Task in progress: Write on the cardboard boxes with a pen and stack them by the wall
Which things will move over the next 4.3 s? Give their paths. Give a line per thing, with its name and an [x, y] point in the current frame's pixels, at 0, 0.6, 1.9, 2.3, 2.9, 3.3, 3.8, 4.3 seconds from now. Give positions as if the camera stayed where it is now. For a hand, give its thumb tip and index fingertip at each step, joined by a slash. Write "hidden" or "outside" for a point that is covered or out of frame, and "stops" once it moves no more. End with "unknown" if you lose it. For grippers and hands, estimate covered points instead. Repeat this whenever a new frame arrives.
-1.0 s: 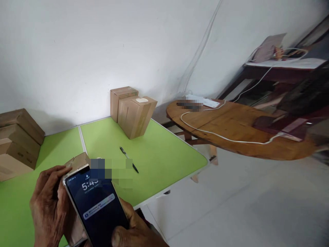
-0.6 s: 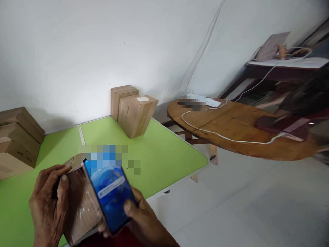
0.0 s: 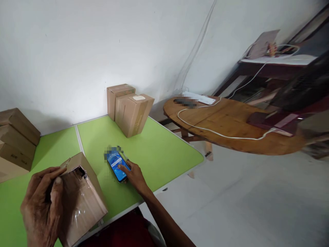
taped cardboard box with torn corner: [81, 199] [68, 215] outside outside [27, 175] stops
long cardboard box with white label: [137, 115] [137, 115] [137, 115] [137, 115] [137, 115] [139, 113] [131, 139] [94, 159]
right hand: [118, 164]/[122, 170] [122, 176]/[122, 166] [27, 200]/outside outside [143, 92]/[147, 89] [156, 103]/[158, 95] [171, 109]/[147, 108] [118, 151]/[108, 134]

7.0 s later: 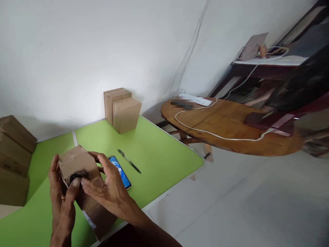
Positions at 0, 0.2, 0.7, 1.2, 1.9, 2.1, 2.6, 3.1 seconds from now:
black pen: [129, 161] [129, 161] [129, 161] [128, 157] [101, 176] [105, 177] [129, 135] [128, 158]
long cardboard box with white label: [86, 189] [80, 185] [90, 185] [85, 193] [81, 198] [80, 198] [78, 198] [76, 196]
left hand: [74, 174]/[55, 156] [73, 177]/[49, 157] [91, 181]/[61, 155] [87, 179]/[58, 156] [79, 182]/[52, 158] [78, 182]/[49, 160] [76, 185]/[49, 161] [73, 183]/[47, 162]
right hand: [78, 184]/[83, 156] [78, 189]/[83, 155] [85, 177]/[92, 152] [135, 163]/[133, 164] [77, 182]/[77, 177] [77, 188]/[83, 183] [109, 136]/[106, 140] [132, 164]/[132, 164]

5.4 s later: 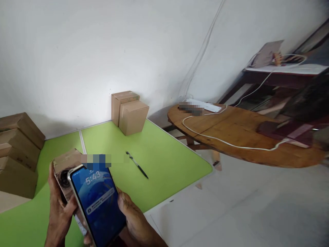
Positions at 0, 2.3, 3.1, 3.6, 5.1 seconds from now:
long cardboard box with white label: [69, 175] outside hidden hidden [9, 211]
plain cardboard box with corner hole: [134, 117] [134, 117] [138, 111] [145, 125] [80, 179]
left hand: [78, 187]/[53, 163] [18, 233]/[19, 237] [111, 168]/[107, 173] [134, 124]/[131, 126] unknown

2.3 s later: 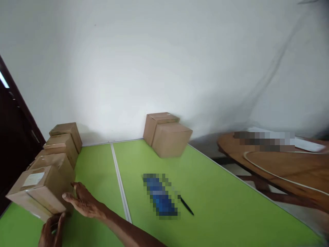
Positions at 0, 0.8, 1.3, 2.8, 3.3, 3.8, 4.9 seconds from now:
black pen: [180, 197] [180, 197] [180, 197] [180, 197] [180, 197] [180, 197] [171, 176]
long cardboard box with white label: [42, 192] hidden hidden [76, 189] stops
plain cardboard box with corner hole: [172, 140] [179, 131] [186, 149] [119, 186] [121, 197] [136, 198] [140, 202]
left hand: [65, 214]/[61, 220] [154, 182]/[145, 188] [176, 144]/[171, 146] unknown

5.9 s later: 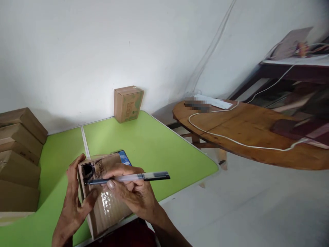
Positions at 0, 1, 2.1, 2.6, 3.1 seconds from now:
smartphone: [124, 159] [124, 159] [150, 172] [91, 212] [103, 207]
black pen: [129, 178] [137, 150] hidden [137, 156] [137, 156]
plain cardboard box with corner hole: [105, 196] [101, 194] [100, 194] [104, 172] [86, 166]
left hand: [93, 184]/[82, 157] [90, 181]/[79, 159] [86, 182]/[76, 160] [83, 180]/[77, 160] [84, 186]/[76, 161]
right hand: [104, 183]/[100, 182] [141, 157]/[140, 159] [150, 182]/[144, 172] outside/[85, 195] outside/[95, 194]

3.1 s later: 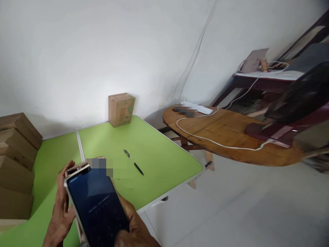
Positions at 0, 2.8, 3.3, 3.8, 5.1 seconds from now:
smartphone: [98, 204] [129, 172] stops
plain cardboard box with corner hole: [82, 169] outside hidden hidden hidden
cardboard box with green coconut print: [121, 110] [121, 110] [121, 110] [121, 110] [102, 164]
right hand: outside/[90, 194] outside [107, 118]/[111, 111] [121, 107]/[123, 102] [122, 142]/[118, 122]

